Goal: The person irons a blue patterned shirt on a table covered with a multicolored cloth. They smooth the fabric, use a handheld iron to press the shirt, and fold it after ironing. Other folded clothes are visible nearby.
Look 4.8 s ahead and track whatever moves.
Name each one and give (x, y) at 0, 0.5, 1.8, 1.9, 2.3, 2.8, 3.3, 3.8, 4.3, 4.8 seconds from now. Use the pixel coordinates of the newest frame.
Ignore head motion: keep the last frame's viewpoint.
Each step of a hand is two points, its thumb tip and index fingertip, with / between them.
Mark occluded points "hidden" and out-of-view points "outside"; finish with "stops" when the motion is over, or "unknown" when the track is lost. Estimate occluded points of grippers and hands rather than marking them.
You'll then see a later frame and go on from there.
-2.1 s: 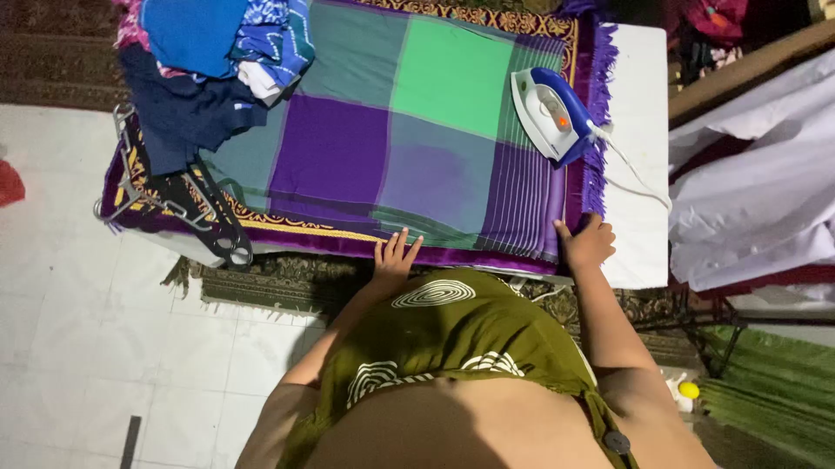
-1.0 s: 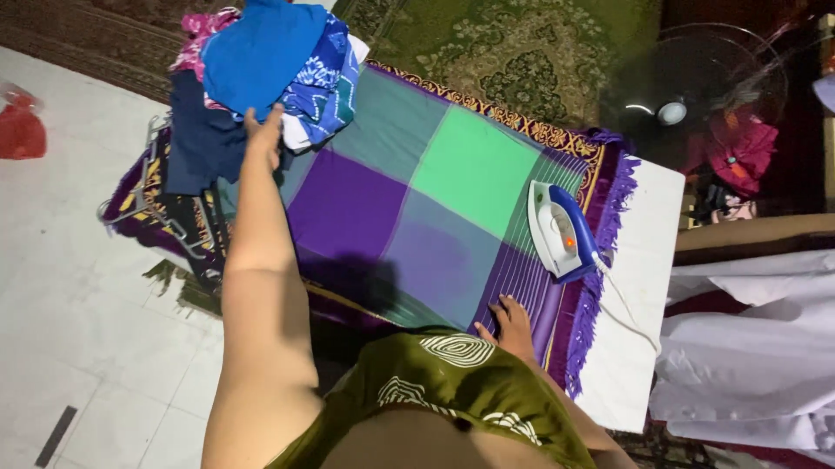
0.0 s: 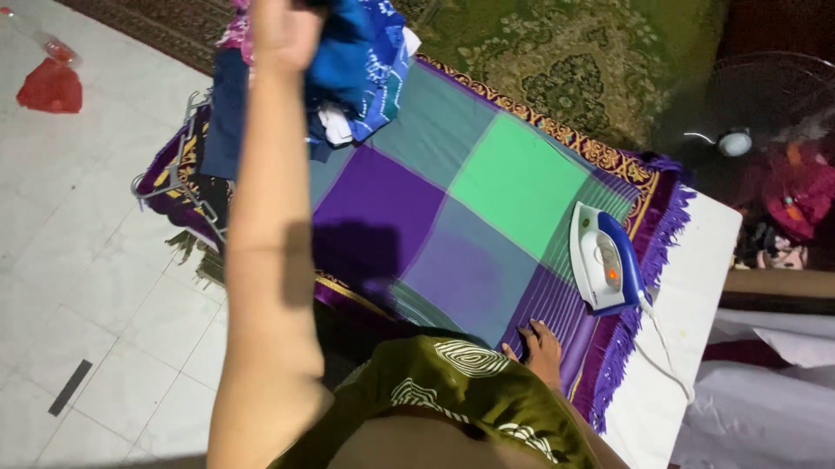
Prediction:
plain bright blue cloth: (337, 50) (471, 146) (474, 153) stops
blue shirt with white floral pattern: (380, 39) (380, 39) (366, 31) (364, 36) (414, 62) (455, 238) (463, 220) (479, 289) (573, 209) (456, 229)
left hand: outside (425, 138)/(410, 121) (376, 92)/(375, 89) (370, 84)/(371, 82) (302, 73)/(305, 66) (415, 218)/(419, 221) (418, 252)/(411, 249) (468, 300)/(465, 298) (495, 350)/(490, 313) (420, 285)/(414, 262)
right hand: (505, 345)/(519, 325) (507, 341)/(523, 321) (503, 337)/(516, 321) (502, 336)/(515, 321) (501, 337)/(517, 320) (506, 331)/(522, 316) (510, 318)/(527, 305) (547, 248)/(502, 254) (575, 160)/(583, 152) (483, 265)/(490, 232)

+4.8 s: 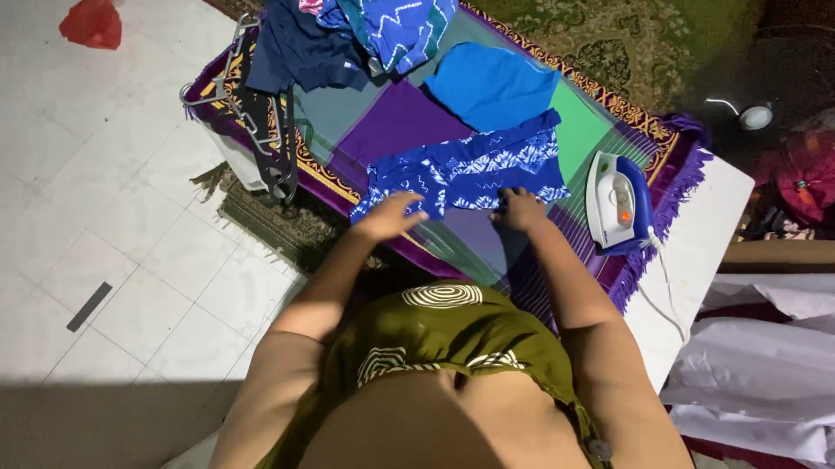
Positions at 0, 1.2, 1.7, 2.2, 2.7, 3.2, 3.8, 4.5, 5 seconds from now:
blue shirt with white floral pattern: (467, 171) (453, 225) (458, 206) (461, 180) (471, 175) (471, 192) (388, 170) (398, 206) (394, 202)
left hand: (427, 219)/(424, 201) (385, 185)/(374, 173) (402, 231)/(411, 181) (363, 131)/(372, 122) (484, 225)/(475, 218) (433, 219)/(450, 182) (316, 94)/(318, 106) (375, 132)/(384, 153) (360, 126)/(368, 133)
right hand: (489, 217)/(499, 188) (523, 257)/(524, 246) (532, 296)/(525, 281) (566, 242)/(574, 228) (467, 228)/(487, 211) (482, 243)/(482, 236) (491, 214)/(493, 162) (499, 216)/(544, 151) (435, 252)/(436, 240)

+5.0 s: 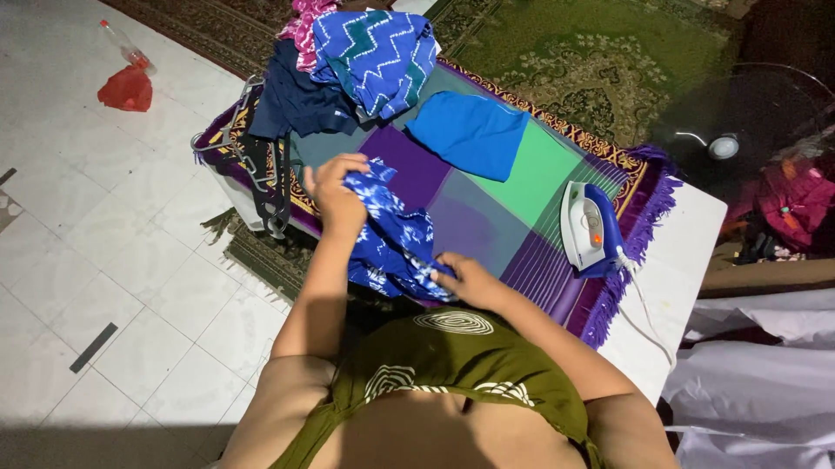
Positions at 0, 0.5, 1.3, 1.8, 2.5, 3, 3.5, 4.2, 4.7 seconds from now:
blue shirt with white floral pattern: (391, 237) (387, 232) (357, 206) (427, 210) (437, 227) (432, 213) (432, 214) (441, 218) (441, 215)
blue and white iron: (591, 229) (591, 229) (591, 229) (591, 229) (591, 229) (591, 229) (591, 229) (591, 229) (619, 228)
left hand: (357, 169)/(365, 175) (329, 190)/(313, 178) (298, 179)/(247, 175) (428, 157)/(438, 122) (471, 169)/(471, 144) (494, 245)/(512, 218) (490, 300)/(508, 285) (522, 275)/(542, 255) (511, 301)/(537, 252)
right hand: (433, 283)/(434, 272) (463, 253)/(466, 246) (531, 257)/(530, 255) (563, 262)/(565, 265) (552, 306)/(560, 313) (502, 308)/(522, 307) (535, 323)/(534, 324) (494, 294)/(542, 268) (569, 240)/(597, 231)

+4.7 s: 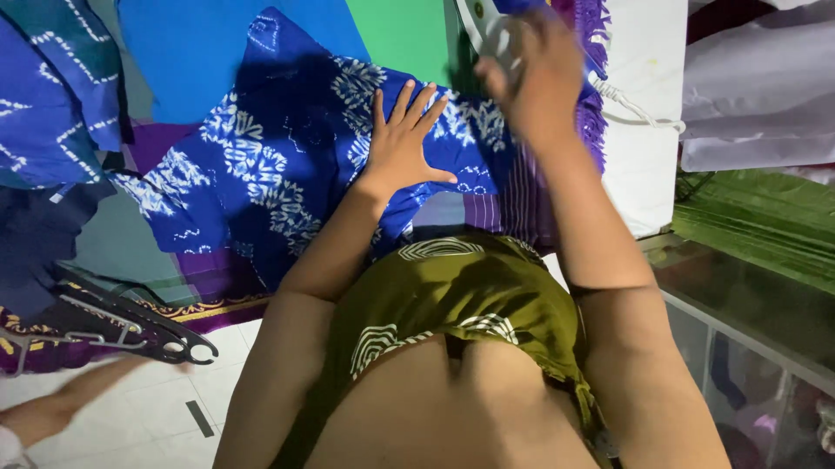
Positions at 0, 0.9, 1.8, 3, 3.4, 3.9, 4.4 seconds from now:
blue shirt with white floral pattern: (307, 154) (307, 159) (296, 166) (303, 161) (297, 169) (297, 181) (292, 182)
blue and white iron: (535, 55) (478, 162) (474, 128) (500, 116) (460, 148) (440, 165) (423, 173)
left hand: (456, 180)/(446, 98) (407, 140)/(355, 75) (420, 138)/(362, 73) (407, 125)/(355, 68) (402, 127)/(351, 69) (393, 199)/(325, 163) (401, 237)/(365, 204)
right hand: (474, 67)/(502, 23) (471, 161)/(489, 125) (462, 104)/(478, 63) (490, 87)/(504, 55) (447, 113)/(460, 85) (437, 119)/(454, 93) (429, 118)/(448, 94)

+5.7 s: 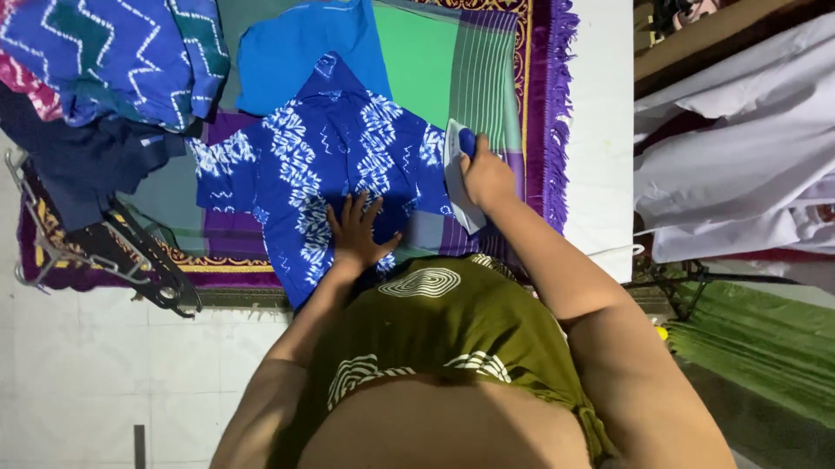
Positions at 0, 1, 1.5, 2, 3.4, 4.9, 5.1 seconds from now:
blue and white iron: (466, 176) (485, 160) (484, 152) (478, 174) (470, 192) (482, 196) (490, 194)
right hand: (463, 154)/(478, 142) (485, 138)/(500, 125) (484, 130)/(496, 122) (474, 148)/(488, 143) (461, 176)/(470, 162) (472, 190)/(478, 162) (482, 182)/(491, 154)

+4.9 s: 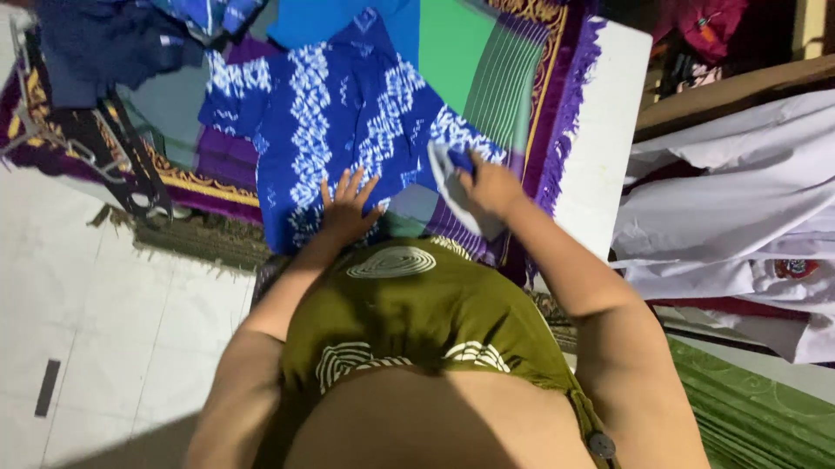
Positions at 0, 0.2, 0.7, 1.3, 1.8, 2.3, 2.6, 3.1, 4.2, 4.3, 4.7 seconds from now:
blue and white iron: (463, 186) (471, 188) (475, 176) (454, 148) (452, 150) (453, 153) (449, 149) (457, 171) (478, 155) stops
right hand: (456, 177)/(467, 155) (467, 173)/(480, 152) (478, 148)/(492, 147) (459, 123)/(473, 124) (456, 123)/(470, 125) (455, 127)/(469, 128) (449, 124)/(464, 123) (461, 146)/(475, 143) (482, 129)/(499, 127) stops

